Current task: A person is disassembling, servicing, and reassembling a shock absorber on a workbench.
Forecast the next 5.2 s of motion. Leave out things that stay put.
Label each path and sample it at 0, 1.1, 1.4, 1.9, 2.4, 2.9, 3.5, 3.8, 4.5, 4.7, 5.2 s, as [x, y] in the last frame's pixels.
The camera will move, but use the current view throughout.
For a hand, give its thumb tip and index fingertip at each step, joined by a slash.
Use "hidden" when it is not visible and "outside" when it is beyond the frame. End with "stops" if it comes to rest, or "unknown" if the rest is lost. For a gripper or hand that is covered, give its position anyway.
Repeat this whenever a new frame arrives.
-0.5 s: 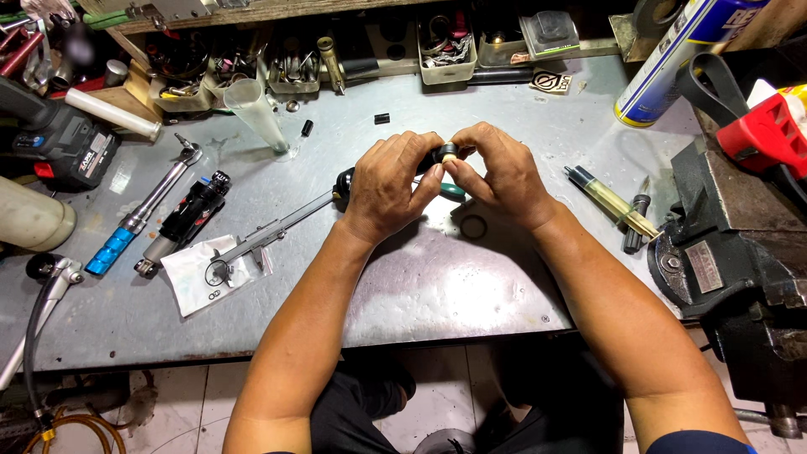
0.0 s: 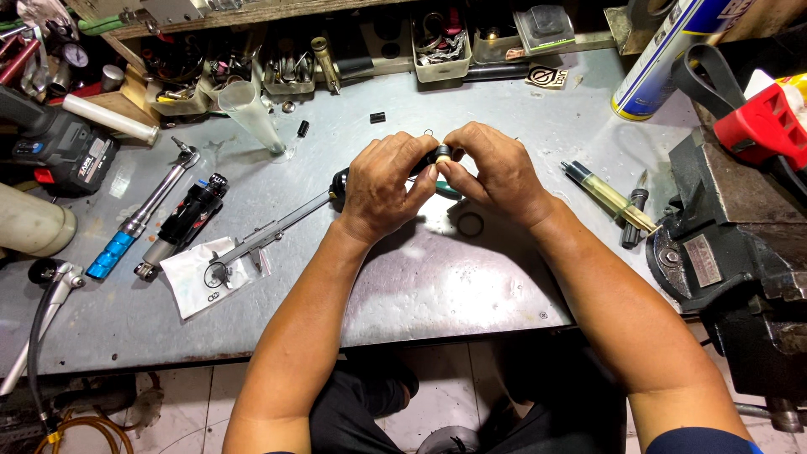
black shock absorber body: [410, 165] [413, 164] [476, 202] [602, 330] [736, 292] [744, 289] [736, 288] [741, 290] stops
metal bench vise handle: [762, 412] [762, 412] [762, 412] [762, 412] [734, 417] [739, 412] outside outside [772, 394] [752, 382] [704, 375]
left hand: [439, 165]/[439, 145] [449, 165]/[449, 129] [512, 203]/[521, 132] [657, 333]/[657, 295] [764, 322]/[767, 279] [775, 319]/[752, 277] [764, 317]/[729, 281] [767, 320]/[746, 280] stops
right hand: [440, 161]/[445, 149] [502, 115]/[486, 109] [569, 219]/[557, 194] [696, 314]/[693, 280] outside/[795, 434] [693, 451]/[678, 403] outside/[806, 400] outside [774, 424]/[804, 393] [751, 395]/[776, 379] [713, 381]/[660, 375]

